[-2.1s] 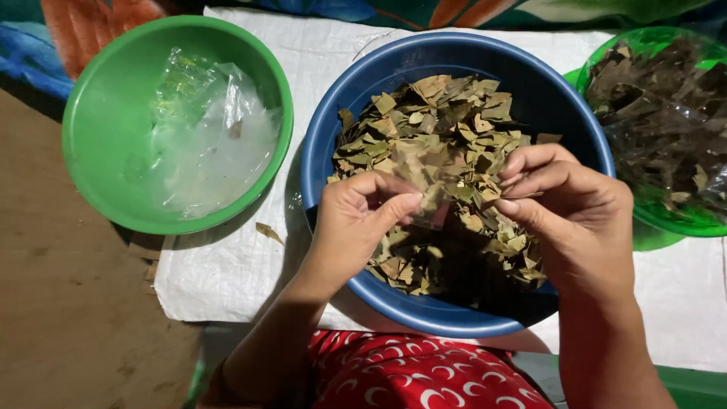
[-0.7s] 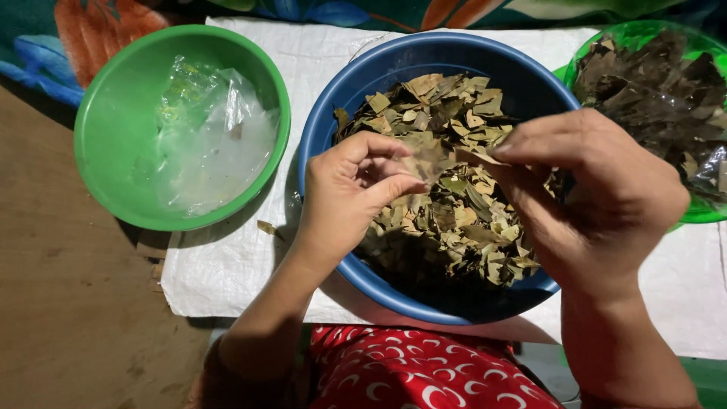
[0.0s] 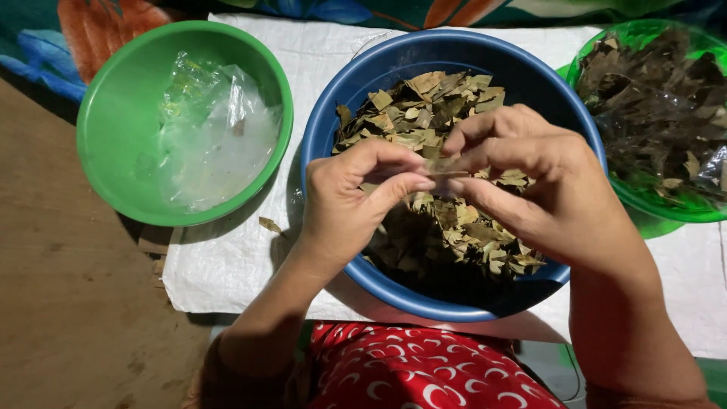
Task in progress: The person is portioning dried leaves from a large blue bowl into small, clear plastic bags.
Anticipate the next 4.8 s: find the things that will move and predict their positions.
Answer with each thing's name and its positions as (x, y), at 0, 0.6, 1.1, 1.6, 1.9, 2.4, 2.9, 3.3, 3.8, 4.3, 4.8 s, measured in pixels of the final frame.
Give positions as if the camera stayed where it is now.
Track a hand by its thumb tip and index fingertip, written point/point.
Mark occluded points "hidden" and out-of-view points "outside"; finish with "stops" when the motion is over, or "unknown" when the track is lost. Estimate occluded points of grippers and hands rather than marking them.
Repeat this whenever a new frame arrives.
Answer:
small clear plastic bag: (418, 176) (410, 197) (429, 198) (449, 201) (404, 169) (407, 181) (397, 184) (401, 175) (408, 165) (419, 175) (422, 180)
dried leaf piece: (443, 170) (440, 190) (451, 188) hidden hidden hidden hidden hidden hidden hidden hidden
dried leaf piece: hidden hidden hidden hidden hidden hidden (484, 175) (460, 207) (481, 154) (508, 162) (519, 127)
left hand: (432, 182)/(423, 163) (431, 185)/(425, 181) (432, 206)/(424, 165) (434, 205)/(440, 191) (383, 173)/(384, 161) (389, 178)/(389, 171) (373, 168)/(389, 176) (379, 169)/(393, 172) (382, 162)/(394, 169) (398, 170)/(412, 178) (402, 175)/(416, 180)
right hand: (447, 188)/(441, 184) (454, 193)/(452, 192) (464, 209)/(466, 199) (436, 216)/(462, 210) (457, 209)/(454, 195) (467, 213)/(457, 199) (493, 194)/(510, 174) (482, 207)/(464, 208) (499, 175)/(513, 138) (529, 165)/(527, 146) (526, 133)/(549, 124)

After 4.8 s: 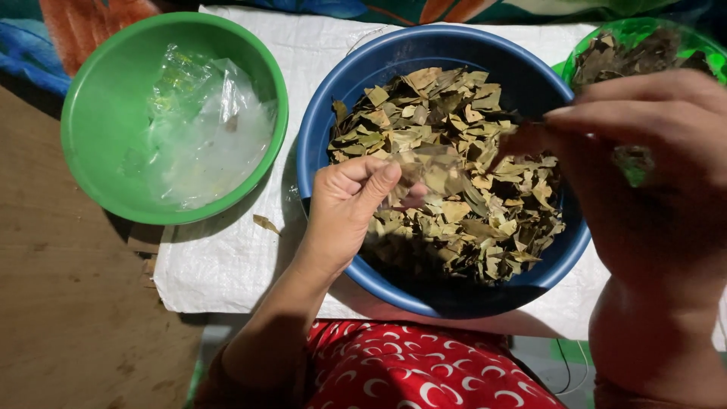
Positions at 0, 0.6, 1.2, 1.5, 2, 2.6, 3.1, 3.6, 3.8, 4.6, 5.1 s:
small clear plastic bag: (423, 175) (410, 148) (410, 152) (419, 163) (434, 179) (412, 169) (412, 169) (420, 178) (421, 179) (421, 188) (441, 192)
dried leaf piece: (523, 120) (486, 117) (451, 144) (439, 155) hidden hidden hidden hidden hidden hidden hidden
dried leaf piece: hidden hidden hidden hidden hidden hidden (482, 118) (475, 132) (456, 152) (430, 178) hidden
left hand: (402, 170)/(416, 175) (382, 160)/(402, 161) (381, 164)/(395, 150) (398, 170)/(408, 157) (429, 185)/(434, 168) (396, 159)/(407, 147) (393, 154)/(394, 154) (399, 160)/(403, 157) (396, 163)/(404, 165) (409, 175)/(411, 174) (440, 203)/(439, 180)
right hand: (530, 126)/(554, 117) (513, 104)/(527, 125) (456, 144)/(478, 129) (452, 157)/(460, 147) (440, 178)/(449, 170) (443, 185)/(446, 181) (498, 145)/(520, 118) (478, 150)/(489, 131) (458, 144)/(498, 139) (439, 185)/(450, 179) (431, 193)/(455, 195)

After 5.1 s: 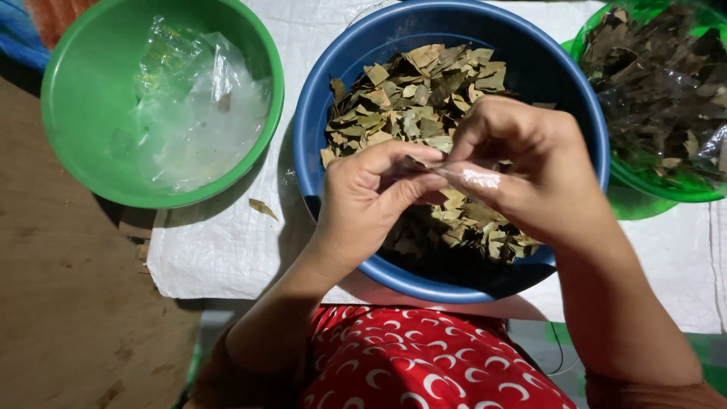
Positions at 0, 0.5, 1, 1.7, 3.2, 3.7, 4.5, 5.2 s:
small clear plastic bag: (443, 173) (403, 140) (415, 143) (431, 158) (358, 146) (382, 141) (415, 156) (411, 156)
pale dried leaf piece: hidden hidden (471, 159) (485, 141) hidden hidden hidden hidden
olive-green dried leaf piece: hidden hidden hidden hidden hidden hidden (450, 143) (461, 130)
left hand: (442, 184)/(441, 160) (387, 153)/(393, 143) (396, 150)/(390, 114) (409, 161)/(401, 141) (350, 142)/(341, 119) (360, 140)/(356, 121) (388, 155)/(388, 135) (384, 143)/(384, 134)
right hand: (433, 174)/(458, 176) (443, 199)/(417, 168) (471, 163)/(467, 151) (485, 144)/(504, 143) (375, 177)/(370, 146) (430, 164)/(423, 157) (474, 134)/(480, 126) (482, 126)/(490, 93)

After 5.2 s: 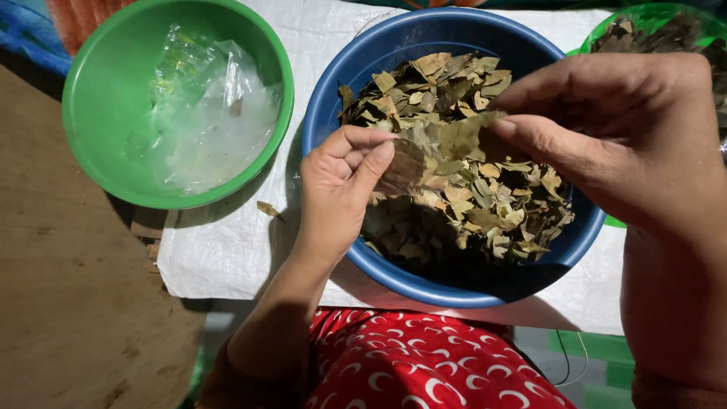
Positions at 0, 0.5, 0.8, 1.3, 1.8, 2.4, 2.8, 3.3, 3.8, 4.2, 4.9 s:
small clear plastic bag: (418, 161) (416, 159) (417, 162) (430, 170) (429, 172) (394, 174) (391, 183) (416, 164) (428, 160) (428, 161) (429, 168)
olive-green dried leaf piece: (468, 136) (474, 143) (477, 153) (452, 154) (438, 163) hidden hidden hidden hidden hidden hidden
brown dried leaf piece: hidden hidden hidden hidden hidden hidden hidden (463, 151) (473, 137) (483, 139) (446, 157)
left hand: (392, 149)/(393, 139) (385, 148)/(386, 155) (387, 151)/(392, 155) (405, 164)/(406, 146) (415, 168)/(416, 147) (374, 140)/(383, 125) (391, 159)/(378, 117) (408, 132)/(401, 106) (415, 141)/(411, 146) (417, 142)/(415, 147) (421, 146)/(418, 149)
right hand: (489, 133)/(497, 101) (500, 135)/(500, 127) (503, 143)/(503, 132) (468, 157)/(482, 152) (453, 179)/(448, 165) (422, 186)/(415, 172) (429, 165)/(423, 163) (477, 138)/(491, 130) (477, 139)/(499, 139) (496, 133)/(521, 134) (457, 154)/(454, 152)

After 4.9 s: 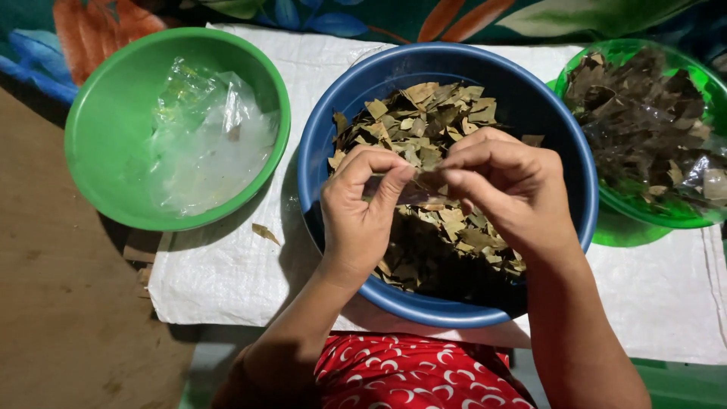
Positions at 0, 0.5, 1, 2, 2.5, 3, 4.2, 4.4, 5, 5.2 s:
small clear plastic bag: (418, 189) (421, 188) (415, 193) (650, 205) (645, 173) hidden hidden hidden hidden hidden
small clear plastic bag: hidden hidden hidden hidden hidden hidden (241, 101) (237, 78) (215, 72) (190, 45)
left hand: (409, 167)/(407, 171) (408, 168)/(405, 172) (409, 169)/(406, 175) (393, 236)/(381, 219) (396, 232)/(384, 218) (401, 228)/(391, 216) (250, 115)/(250, 96) (230, 82)/(233, 100) (215, 62)/(202, 68) (172, 45)/(197, 53)
right hand: (444, 175)/(442, 174) (446, 174)/(455, 181) (419, 191)/(409, 185) (669, 224)/(670, 234) (629, 191)/(619, 192) (453, 275)/(435, 210) (482, 270)/(417, 249) (479, 261)/(425, 250) (494, 223)/(462, 201) (489, 210)/(460, 194)

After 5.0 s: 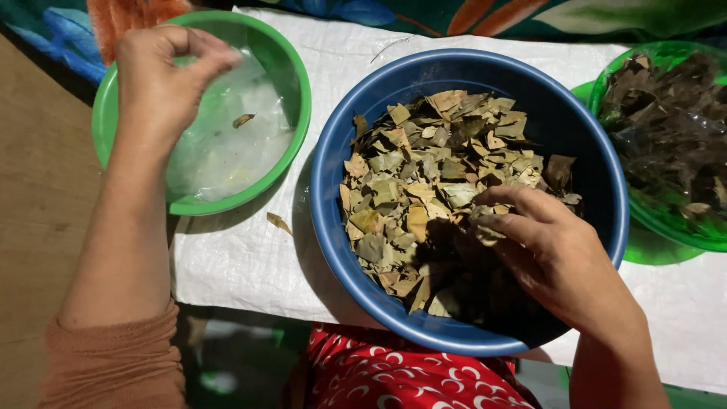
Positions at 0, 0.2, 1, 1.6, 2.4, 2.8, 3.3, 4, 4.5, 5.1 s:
small clear plastic bag: (241, 62) (217, 34) (459, 203) (457, 198) (461, 220) (475, 204) (473, 200) (440, 182) (445, 185) (445, 187)
small bunch of dried leaves: (486, 224) (493, 219) (523, 179) (522, 183) (501, 210) hidden hidden (513, 218) (588, 149) (571, 149)
left hand: (242, 53)/(228, 59) (199, 34)/(224, 42) (455, 214)/(457, 206) (449, 190)/(465, 200) (452, 199)/(455, 193) (453, 199)/(444, 188) (437, 200)/(439, 192) (415, 187)/(413, 184) stops
right hand: (508, 247)/(477, 221) (504, 237)/(476, 216) (518, 199)/(528, 180) (523, 198)/(525, 173) (508, 220)/(488, 158) (501, 193)/(507, 198) (552, 189)/(546, 172) (511, 225)/(506, 219) (566, 146)/(612, 156) (576, 142)/(626, 143)

